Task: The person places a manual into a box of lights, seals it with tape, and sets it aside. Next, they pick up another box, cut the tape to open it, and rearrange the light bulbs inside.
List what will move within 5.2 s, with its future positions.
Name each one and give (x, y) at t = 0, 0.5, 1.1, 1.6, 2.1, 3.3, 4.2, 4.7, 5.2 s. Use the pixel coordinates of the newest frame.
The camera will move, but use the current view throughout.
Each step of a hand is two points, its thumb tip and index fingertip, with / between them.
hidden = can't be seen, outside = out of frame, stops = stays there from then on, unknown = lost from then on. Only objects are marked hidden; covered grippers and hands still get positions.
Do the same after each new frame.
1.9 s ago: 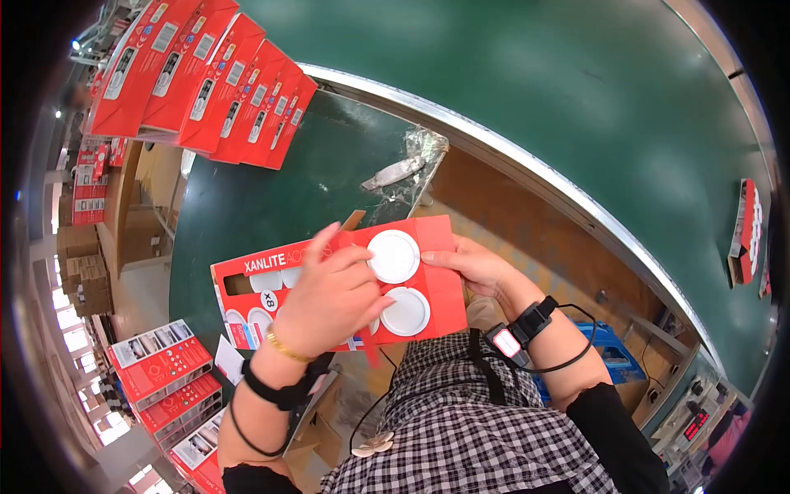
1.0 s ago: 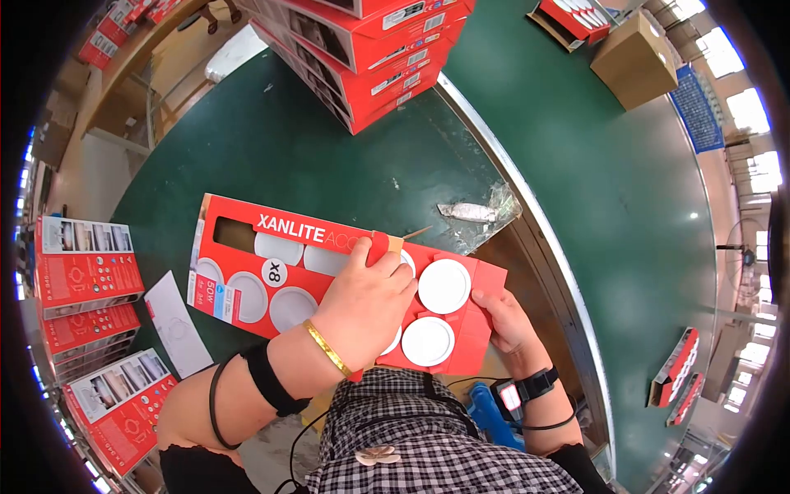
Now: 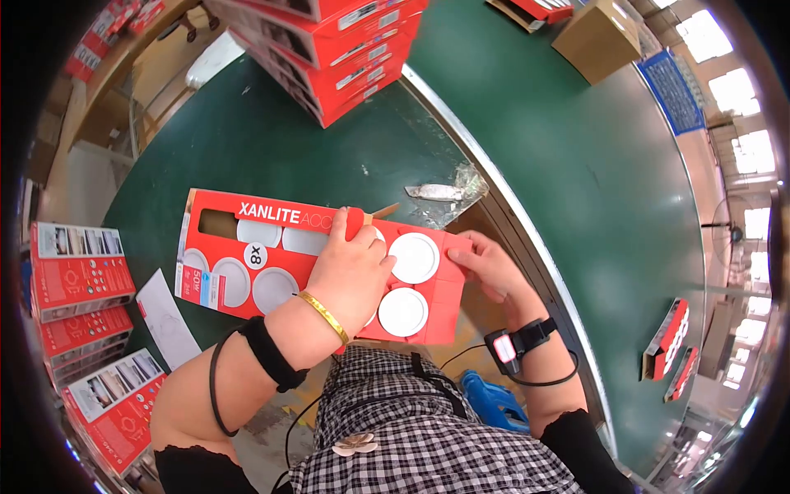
red Xanlite light box: (265, 257) (274, 268) (271, 282) (276, 275) (278, 273) (101, 324) (86, 353) (76, 404) (76, 404)
red cardboard tray of white lights: (405, 284) (399, 280) (393, 282) (293, 248) (289, 249) (84, 304) (67, 337) hidden hidden
white paper manual: (167, 319) (167, 319) (167, 319) (167, 319) (167, 319) (167, 319) (165, 327) (128, 356) hidden
left hand: (375, 277)/(388, 260) (370, 271)/(390, 259) (362, 286)/(366, 239) (407, 309)/(425, 268) (343, 360)/(331, 310) (45, 271)/(68, 256) (180, 352)/(159, 359) (151, 394)/(145, 381) unknown
right hand: (449, 250)/(444, 241) (439, 269)/(425, 263) (435, 292)/(424, 277) (369, 304)/(361, 285) (380, 300)/(380, 281) (118, 320)/(84, 314) (81, 324)/(39, 288) unknown

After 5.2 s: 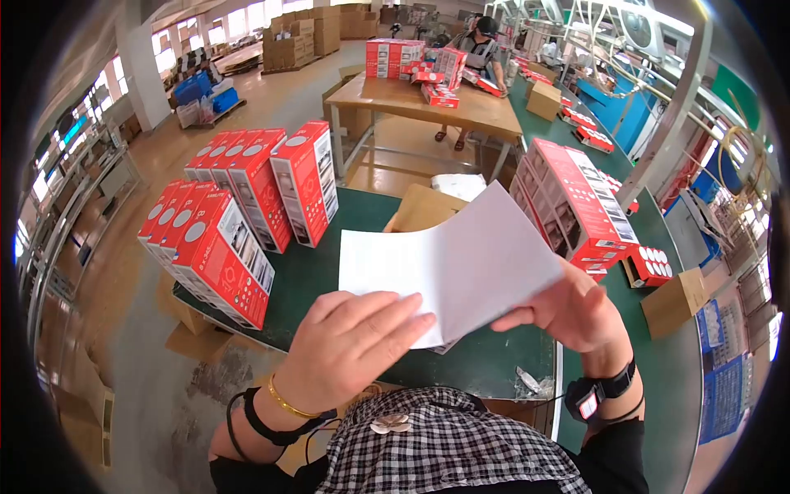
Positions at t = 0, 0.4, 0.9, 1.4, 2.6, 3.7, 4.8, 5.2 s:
red Xanlite light box: (422, 212) (422, 212) (430, 250) (432, 235) (410, 232) (411, 262) (417, 270) (423, 271)
red cardboard tray of white lights: (409, 253) (409, 253) (404, 248) (425, 275) hidden hidden (442, 273) (442, 273)
white paper manual: (447, 269) (488, 328) (534, 280) (523, 280) (493, 257) (448, 259) hidden hidden
left hand: (395, 345)/(420, 322) (434, 377)/(456, 373) (406, 289)/(412, 268) (397, 287)/(403, 280) (392, 288)/(409, 274) (394, 294)/(413, 276) (399, 287)/(414, 277) (403, 283)/(417, 275)
right hand: (601, 289)/(501, 252) (531, 342)/(517, 323) (590, 293)/(584, 264) (577, 278)/(562, 263) (532, 237)/(529, 236) (463, 258)/(456, 244) (457, 289)/(460, 287) (453, 291)/(455, 290)

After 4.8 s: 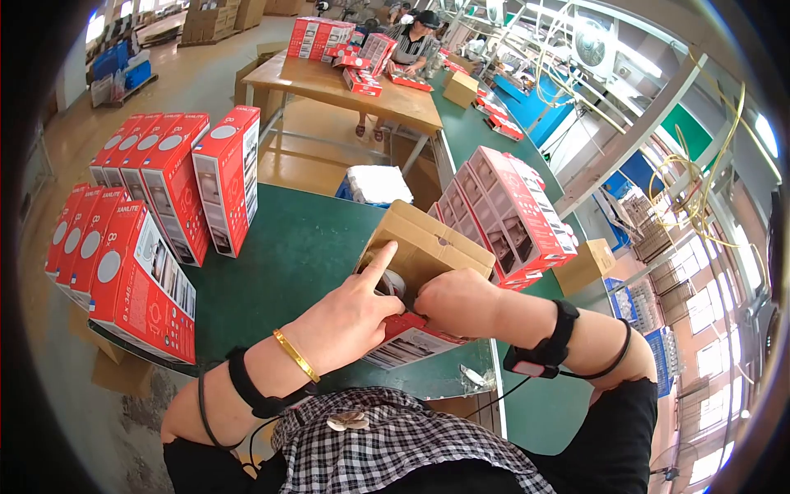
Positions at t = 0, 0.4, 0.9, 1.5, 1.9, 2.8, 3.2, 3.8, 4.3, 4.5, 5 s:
red Xanlite light box: (417, 315) (421, 316) (420, 316) (412, 314) (417, 311) (433, 308) stops
left hand: (380, 325)/(395, 312) (384, 320)/(398, 310) (386, 318)/(396, 309) (370, 272)/(365, 241) (380, 264)/(383, 240) (392, 283)/(397, 272) (394, 281)/(399, 270) (396, 280)/(389, 243) (384, 291)/(398, 286) (380, 291)/(398, 286) (408, 310)/(410, 283)
right hand: (434, 317)/(435, 314) (429, 319)/(429, 316) (433, 321)/(431, 319) (434, 327)/(425, 315) (432, 312)/(419, 289) (516, 277)/(485, 258) (477, 302)/(479, 254) (464, 294)/(471, 264) (487, 322)/(481, 303) (470, 329)/(473, 304) (494, 287)/(499, 254)

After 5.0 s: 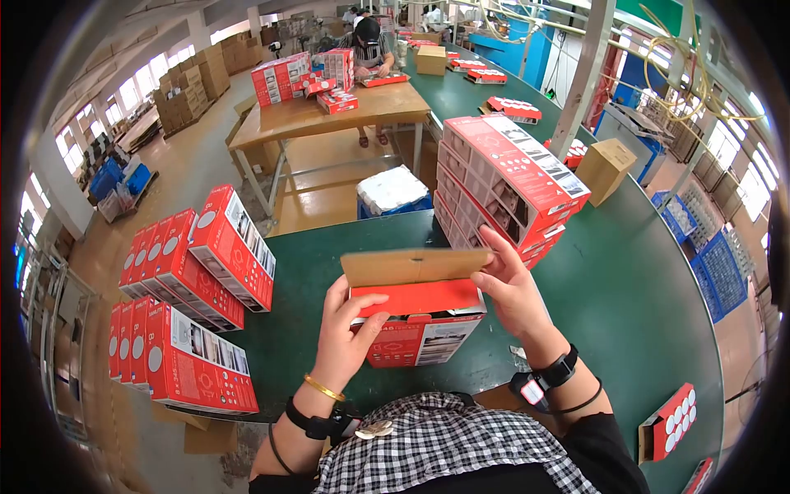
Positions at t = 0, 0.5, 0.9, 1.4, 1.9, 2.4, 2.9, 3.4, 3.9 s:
red Xanlite light box: (417, 321) (413, 323) (408, 324) (406, 317) (406, 317) (404, 320) (408, 320) (404, 321) (433, 271)
left hand: (393, 326)/(386, 299) (358, 333)/(375, 298) (376, 305)/(385, 280) (374, 313)/(386, 291) (376, 328)/(390, 300) (376, 330)/(390, 303) unknown
right hand: (475, 276)/(479, 234) (459, 342)/(457, 303) (457, 318)/(454, 291) (459, 330)/(450, 300) (427, 338)/(415, 312) (427, 342)/(415, 326) (426, 338)/(423, 327) (423, 323)/(432, 286) (527, 334)/(504, 308)

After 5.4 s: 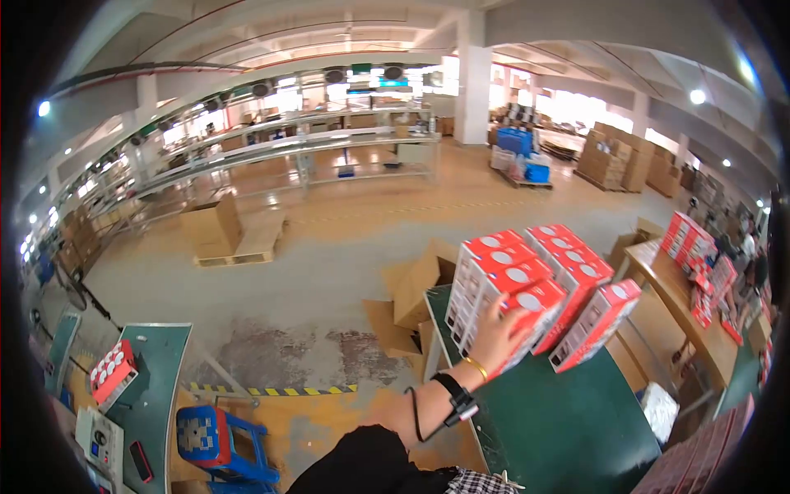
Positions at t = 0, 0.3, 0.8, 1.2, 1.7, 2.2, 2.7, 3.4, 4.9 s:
red Xanlite light box: (521, 324) (548, 361) (581, 435) (579, 414) (596, 434) (610, 436) (612, 441) (614, 448) (615, 451)
left hand: (525, 331)/(525, 310) (543, 371)/(549, 351) (579, 443)/(593, 414) (585, 457)/(597, 440) (582, 446)/(601, 415) (581, 453)/(608, 423) (580, 463)/(609, 433) (580, 473)/(614, 443) (583, 474)/(615, 446)
right hand: outside/(633, 491) (571, 461)/(572, 451) (459, 490)/(447, 476) outside (621, 461)/(612, 462) (623, 451)/(611, 460) (626, 456)/(613, 467) (622, 466)/(606, 474) (622, 462)/(608, 470)

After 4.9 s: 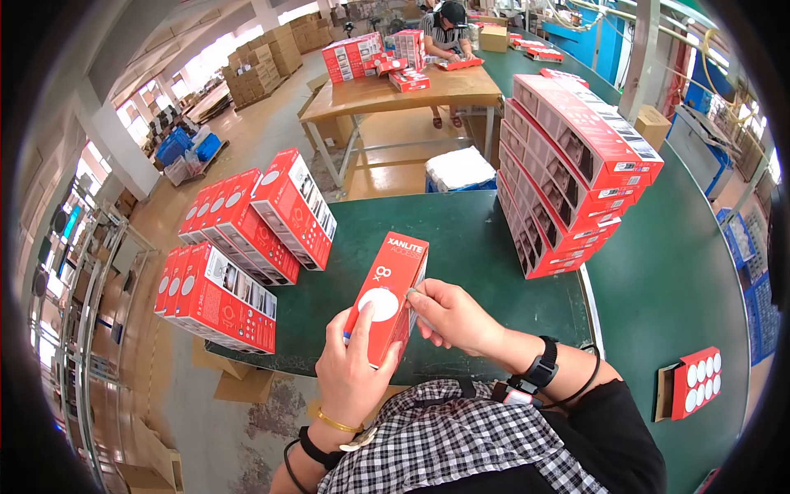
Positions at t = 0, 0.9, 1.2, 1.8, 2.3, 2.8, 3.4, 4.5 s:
red Xanlite light box: (389, 296) (389, 293) (398, 301) (393, 300) (394, 306) (392, 302) (361, 320) (397, 328)
small tape-wrapped knife: (418, 300) (416, 285) (443, 253) (441, 269) (437, 275) (432, 264) (386, 285) hidden
left hand: (391, 346)/(369, 305) (371, 329)/(368, 283) (358, 306)/(368, 281) (390, 304)/(387, 293) (392, 308)/(383, 301) (388, 307)/(391, 293) (361, 321)/(358, 307) (406, 325)/(400, 301)
right hand: (410, 295)/(411, 313) (414, 288)/(411, 296) (429, 267)/(428, 237) (425, 289)/(426, 248) (423, 295)/(428, 257) (426, 287)/(423, 250) (374, 305)/(394, 284) (547, 337)/(550, 324)

